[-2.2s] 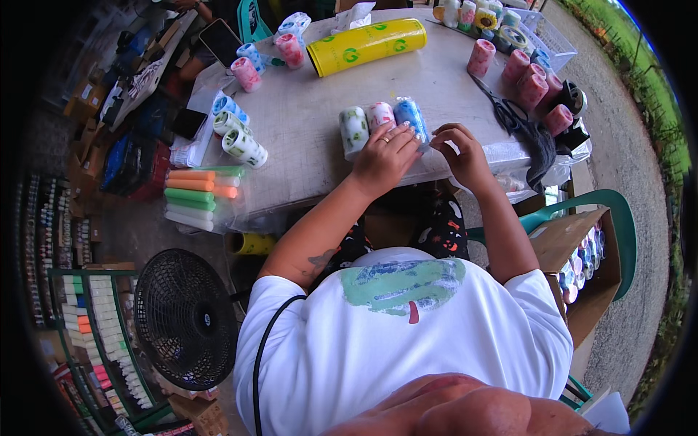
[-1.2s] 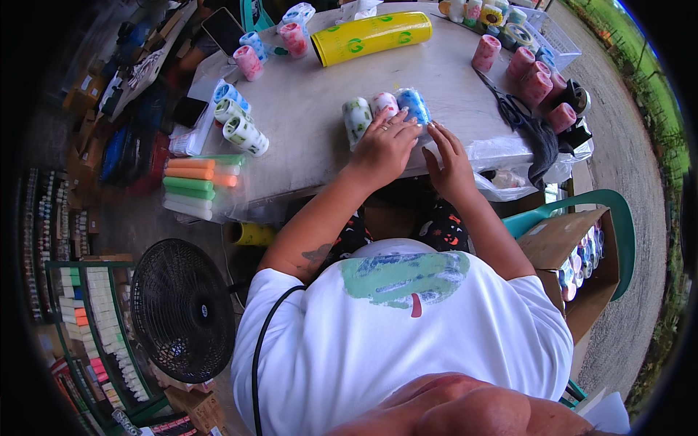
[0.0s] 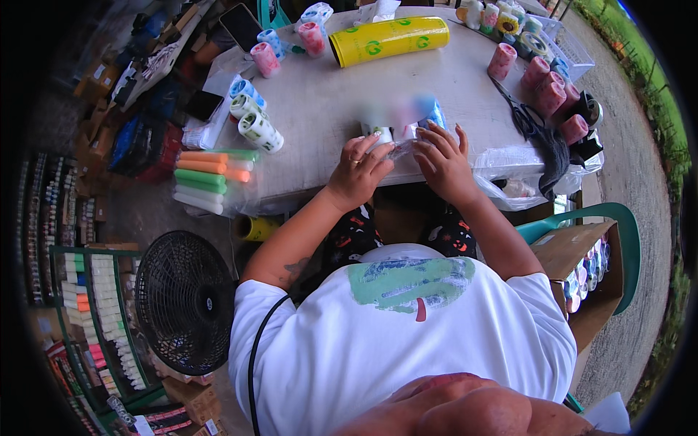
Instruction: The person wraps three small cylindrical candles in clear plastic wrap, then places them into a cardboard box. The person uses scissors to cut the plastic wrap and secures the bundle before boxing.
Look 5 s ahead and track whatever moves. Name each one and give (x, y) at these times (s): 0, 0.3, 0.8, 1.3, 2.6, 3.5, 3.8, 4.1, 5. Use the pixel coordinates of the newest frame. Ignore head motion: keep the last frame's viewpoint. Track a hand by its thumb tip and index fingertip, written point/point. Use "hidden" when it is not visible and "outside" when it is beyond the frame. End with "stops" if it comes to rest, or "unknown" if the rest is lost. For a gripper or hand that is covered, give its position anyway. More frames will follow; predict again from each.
three patterned candles in clear plastic wrap: (405, 119) (404, 118) (403, 118) (404, 120) (402, 123) (402, 124) (398, 121) (402, 119) (418, 116)
left hand: (388, 167)/(386, 164) (380, 159)/(383, 150) (375, 143)/(372, 136) (371, 139)/(367, 137) (364, 138)/(358, 111) (377, 136)/(366, 110) (376, 133)/(366, 108) (376, 133)/(372, 110) (402, 126)/(397, 82)
right hand: (421, 159)/(416, 144) (417, 159)/(415, 146) (421, 148)/(418, 141) (425, 151)/(423, 133) (601, 149)/(598, 146) (390, 138)/(387, 134) (384, 142)/(386, 136) (383, 137)/(394, 123) (389, 113)/(398, 102)

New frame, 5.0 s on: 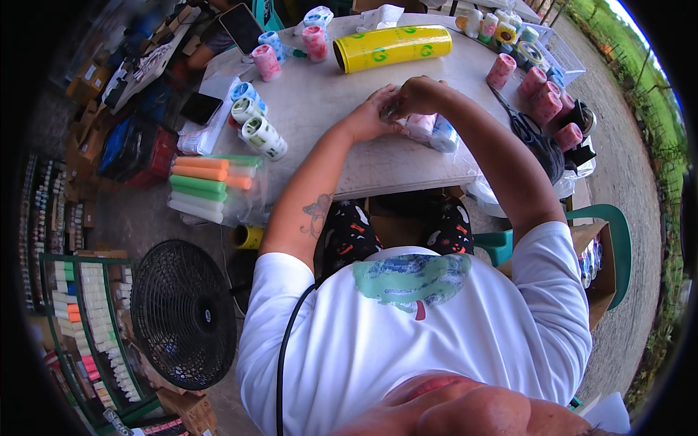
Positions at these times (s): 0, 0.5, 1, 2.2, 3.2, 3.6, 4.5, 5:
three patterned candles in clear plastic wrap: (421, 124) (424, 128) (408, 129) stops
left hand: (405, 134)/(400, 91) (405, 137)/(400, 98) (386, 156)/(379, 116) (409, 163)/(423, 118) (409, 153)/(418, 126) stops
right hand: (393, 121)/(400, 110) (402, 123)/(412, 88) (560, 110)/(567, 108) (592, 169)/(590, 168) (429, 169)/(433, 164) (455, 153)/(456, 147) (424, 154)/(426, 148) (429, 160)/(434, 155)

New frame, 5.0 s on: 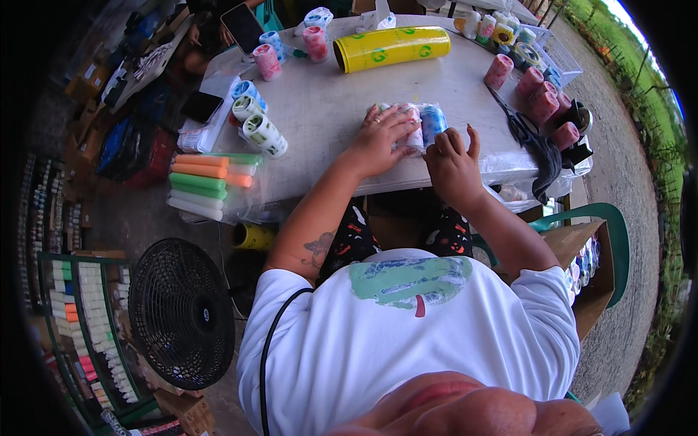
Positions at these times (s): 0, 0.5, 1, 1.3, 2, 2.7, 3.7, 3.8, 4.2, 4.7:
three patterned candles in clear plastic wrap: (412, 126) (412, 127) (414, 129) (410, 129) (410, 142) stops
left hand: (410, 149)/(417, 125) (412, 149)/(415, 126) (411, 150)/(418, 127) (407, 137)/(396, 104) (390, 164)/(365, 123) (401, 151)/(406, 127) (389, 141)/(376, 120) (392, 145)/(381, 123) (381, 133)/(369, 119) (381, 120)/(369, 119)
right hand: (428, 158)/(433, 154) (432, 146)/(433, 136) (432, 164)/(439, 139) (438, 139)/(446, 123) (432, 168)/(445, 126) (461, 138)/(466, 134) (458, 144)/(467, 125) (456, 149)/(461, 123) (457, 138)/(467, 129) (452, 145)/(451, 111)

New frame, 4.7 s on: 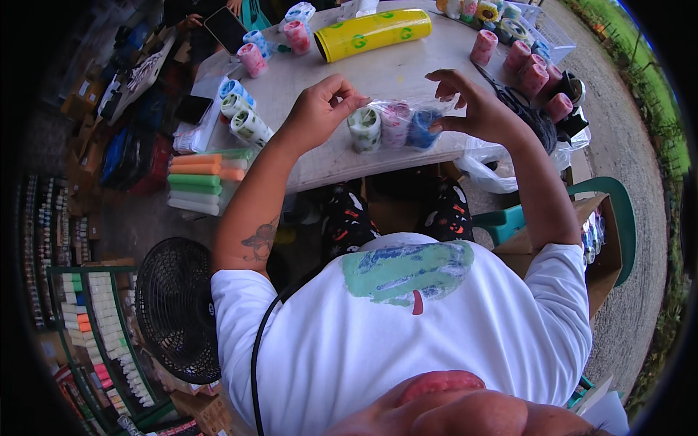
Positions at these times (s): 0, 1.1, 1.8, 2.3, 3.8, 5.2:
three patterned candles in clear plastic wrap: (395, 125) (397, 120) (398, 113) (399, 108) (405, 106) (385, 110)
left hand: (361, 103)/(350, 103) (366, 112)/(358, 107) (368, 134)/(364, 129) (359, 131)/(358, 129) (367, 124)/(358, 124) (391, 134)/(396, 72)
right hand: (435, 121)/(432, 88) (441, 104)/(442, 104) (447, 121)/(446, 115) (447, 120)/(446, 114) (453, 109)/(447, 96) (441, 121)/(436, 102)

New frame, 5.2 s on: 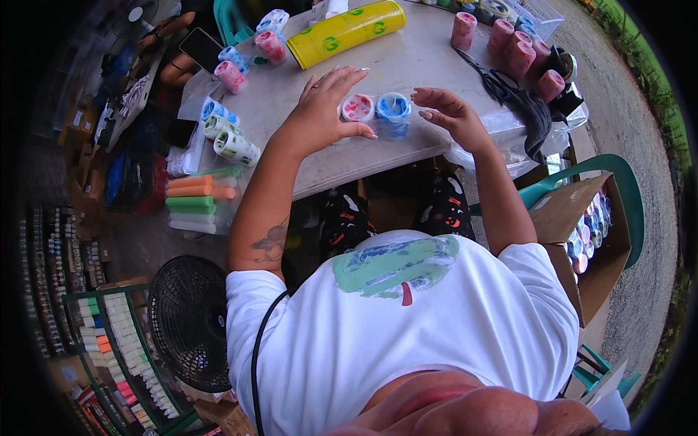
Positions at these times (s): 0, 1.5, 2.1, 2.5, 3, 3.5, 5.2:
three patterned candles in clear plastic wrap: (359, 113) (367, 112) (369, 110) (367, 111) (367, 110) (362, 112) (397, 102)
left hand: (370, 136)/(366, 71) (387, 136)/(400, 86) (387, 131)/(404, 89) (389, 130)/(404, 90) (390, 133)/(406, 91) (372, 125)/(371, 69) (392, 144)/(377, 114)
right hand: (422, 115)/(416, 95) (575, 110)/(571, 107) (413, 141)/(408, 135) (414, 138)/(406, 134) (411, 130)/(416, 105) (476, 82)/(476, 77) (429, 139)/(420, 146)

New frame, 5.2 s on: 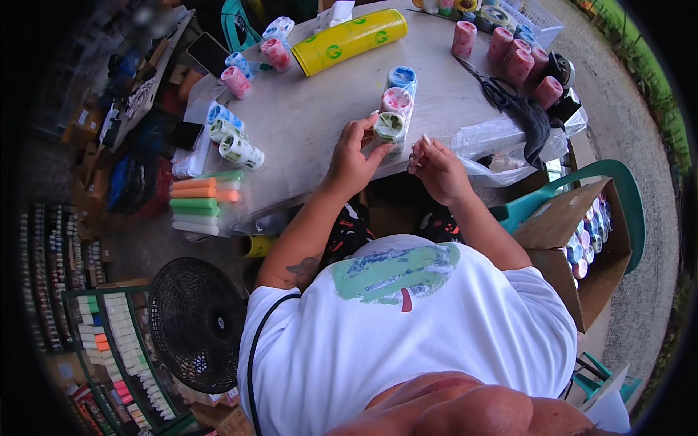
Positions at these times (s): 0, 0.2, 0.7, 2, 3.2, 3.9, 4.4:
three patterned candles in clear plastic wrap: (396, 107) (398, 107) (400, 105) (404, 106) (625, 256) (607, 246) (610, 244)
left hand: (391, 148)/(376, 119) (394, 148)/(381, 121) (397, 146)/(386, 117) (411, 154)/(388, 117) (371, 145)/(370, 129) (371, 146)/(370, 131) (399, 149)/(397, 132)
right hand: (427, 143)/(418, 149) (414, 144)/(405, 153) (409, 161)/(400, 167) (389, 183)/(391, 189) (627, 253)/(643, 244) (600, 245)/(616, 248) (608, 253)/(619, 254)

